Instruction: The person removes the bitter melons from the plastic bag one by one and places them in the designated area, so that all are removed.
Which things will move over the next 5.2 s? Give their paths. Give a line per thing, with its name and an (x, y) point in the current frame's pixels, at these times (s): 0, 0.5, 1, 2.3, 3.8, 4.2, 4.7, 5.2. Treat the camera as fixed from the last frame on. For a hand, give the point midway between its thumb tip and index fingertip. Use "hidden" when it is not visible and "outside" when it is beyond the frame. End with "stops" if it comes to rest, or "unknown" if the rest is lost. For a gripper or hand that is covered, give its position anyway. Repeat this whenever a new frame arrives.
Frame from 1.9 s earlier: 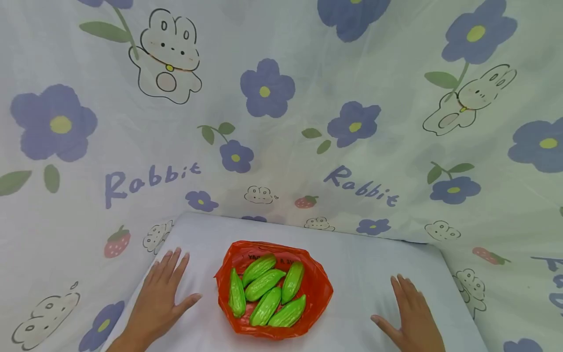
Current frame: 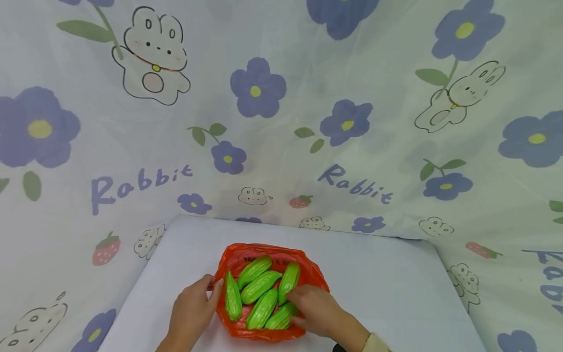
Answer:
green bitter melon: (281, 318) (281, 318) (281, 320) (283, 317) (307, 296) (326, 284) (352, 273) (362, 270)
right hand: (277, 315) (275, 321) (275, 321) (280, 321) (304, 302) (322, 293) (347, 281) (358, 276)

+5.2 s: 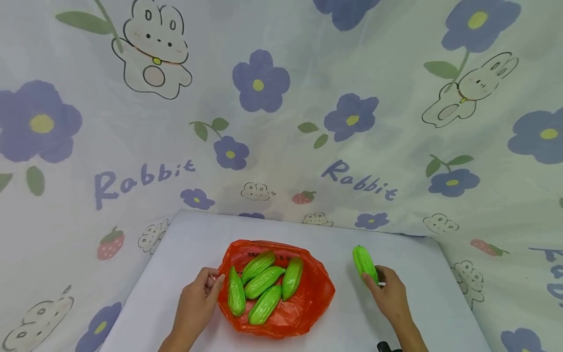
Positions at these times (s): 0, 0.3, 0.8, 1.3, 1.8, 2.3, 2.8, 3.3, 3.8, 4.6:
right hand: (361, 273) (362, 274) (355, 275) (352, 275) (351, 277) (355, 279) (363, 280) (367, 282) (366, 275) (310, 274)

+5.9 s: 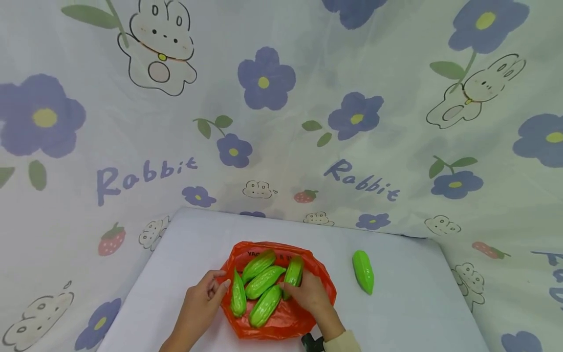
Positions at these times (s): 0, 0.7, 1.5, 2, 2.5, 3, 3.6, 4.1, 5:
green bitter melon: (293, 274) (292, 269) (289, 274) (291, 274) (292, 276) (294, 277) (301, 279) (316, 281) (364, 279)
right hand: (277, 277) (278, 285) (282, 286) (283, 284) (283, 288) (286, 286) (293, 286) (309, 290) (359, 288)

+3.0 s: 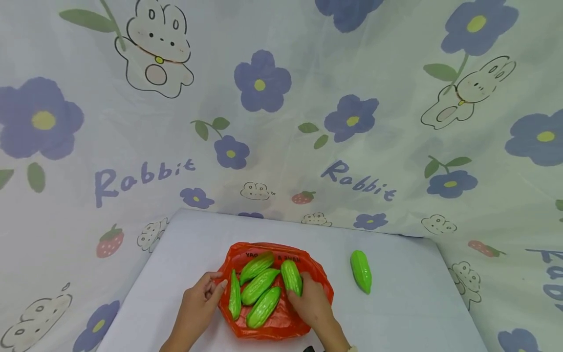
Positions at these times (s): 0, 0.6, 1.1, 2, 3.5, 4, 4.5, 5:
green bitter melon: (292, 278) (299, 279) (314, 281) (361, 278) (379, 270) stops
right hand: (284, 287) (290, 286) (307, 290) (357, 287) (377, 277) stops

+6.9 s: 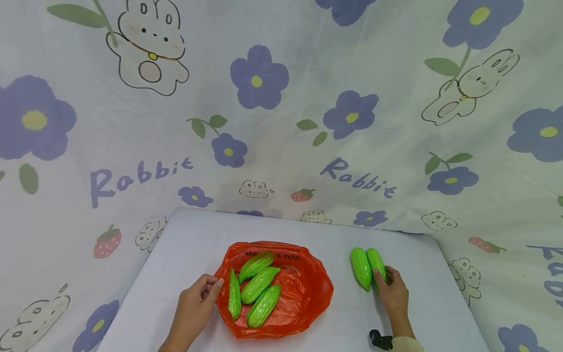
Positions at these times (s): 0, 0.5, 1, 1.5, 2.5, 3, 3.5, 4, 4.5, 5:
right hand: (375, 270) (376, 271) (378, 270) (371, 265) (295, 271) (260, 299) (254, 307) stops

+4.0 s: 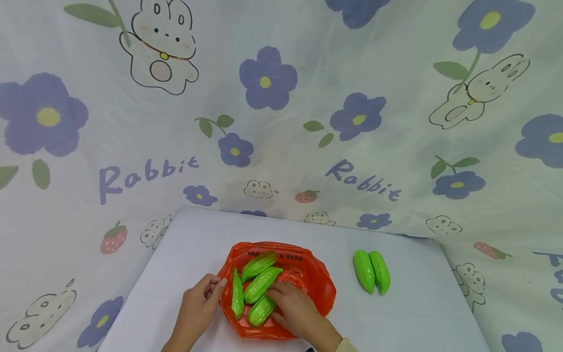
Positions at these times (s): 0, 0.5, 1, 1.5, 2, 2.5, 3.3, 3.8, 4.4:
green bitter melon: (263, 309) (262, 308) (263, 308) (267, 308) (268, 309) (274, 304) (294, 290) (326, 271) (352, 263)
right hand: (257, 308) (258, 309) (258, 311) (261, 312) (264, 314) (270, 310) (286, 296) (319, 278) (347, 271)

